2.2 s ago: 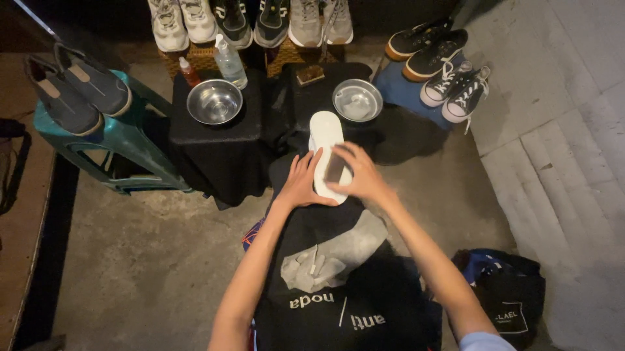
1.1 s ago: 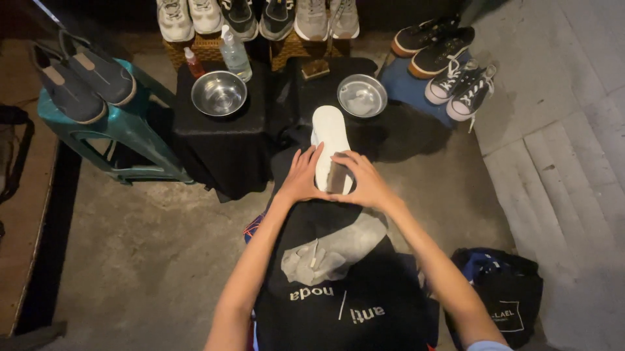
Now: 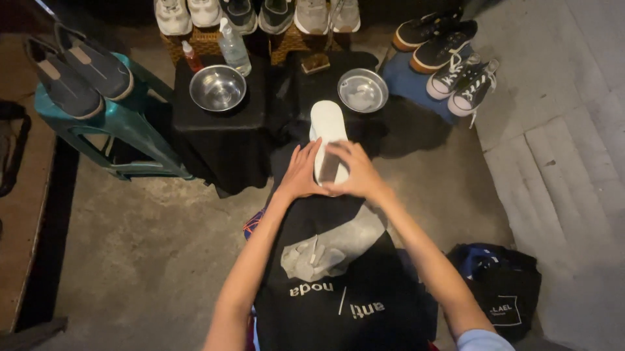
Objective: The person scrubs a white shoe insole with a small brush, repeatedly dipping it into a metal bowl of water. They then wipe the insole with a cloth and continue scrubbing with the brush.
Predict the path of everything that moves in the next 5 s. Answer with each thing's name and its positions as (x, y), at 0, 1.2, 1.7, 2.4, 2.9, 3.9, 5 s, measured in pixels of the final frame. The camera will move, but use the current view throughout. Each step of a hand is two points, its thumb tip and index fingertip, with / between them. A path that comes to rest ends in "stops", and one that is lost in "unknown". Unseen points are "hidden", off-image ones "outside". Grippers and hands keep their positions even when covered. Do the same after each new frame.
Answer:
dark brown scrubbing brush: (330, 166) (336, 177) (341, 163) (334, 165) (331, 149) (332, 123) (338, 154)
white shoe: (329, 145) (329, 145) (332, 152) stops
left hand: (333, 195)/(320, 138) (329, 198)/(322, 140) (333, 203)/(328, 147) (335, 202)/(325, 150) (337, 199)/(319, 146) (337, 200)/(314, 143) (340, 201)/(325, 145)
right hand: (325, 191)/(326, 148) (326, 201)/(333, 159) (330, 179)/(343, 147) (325, 187)/(333, 147) (321, 173)/(327, 130) (324, 142)/(332, 102) (331, 177)/(333, 136)

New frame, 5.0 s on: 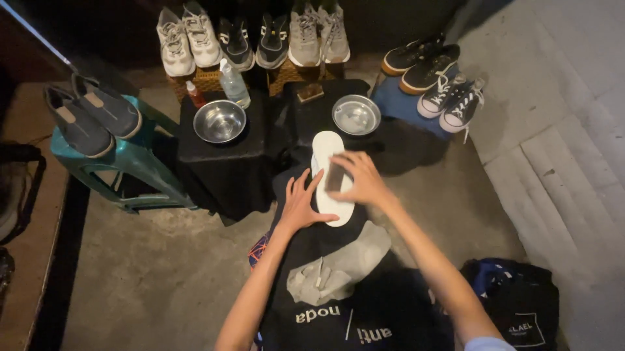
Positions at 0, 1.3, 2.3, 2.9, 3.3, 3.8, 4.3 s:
dark brown scrubbing brush: (335, 176) (342, 194) (330, 153) (339, 177) (321, 126) (330, 155) (325, 144)
right hand: (330, 199)/(329, 159) (334, 215)/(342, 177) (320, 170)/(334, 134) (331, 199)/(340, 161) (309, 140)/(324, 110) (321, 177)/(327, 139) (318, 164)/(320, 125)

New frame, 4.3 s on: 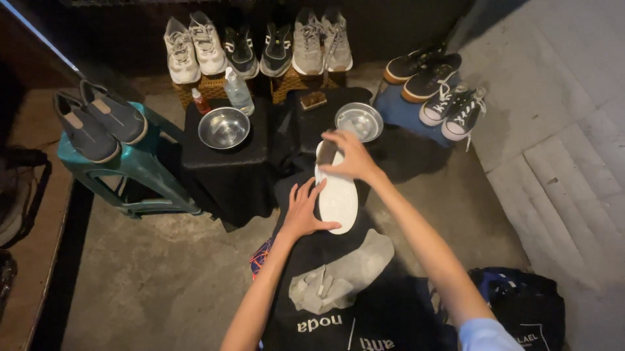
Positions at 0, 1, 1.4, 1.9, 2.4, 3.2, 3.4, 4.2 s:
dark brown scrubbing brush: (327, 152) (331, 136) (334, 142) (341, 136) (332, 136) (335, 130) (340, 159) (337, 189)
right hand: (320, 171)/(323, 133) (321, 150)/(331, 120) (324, 158)/(333, 124) (329, 149)/(346, 122) (322, 152)/(333, 120) (322, 141)/(339, 118) (327, 172)/(343, 143) (332, 211)/(332, 173)

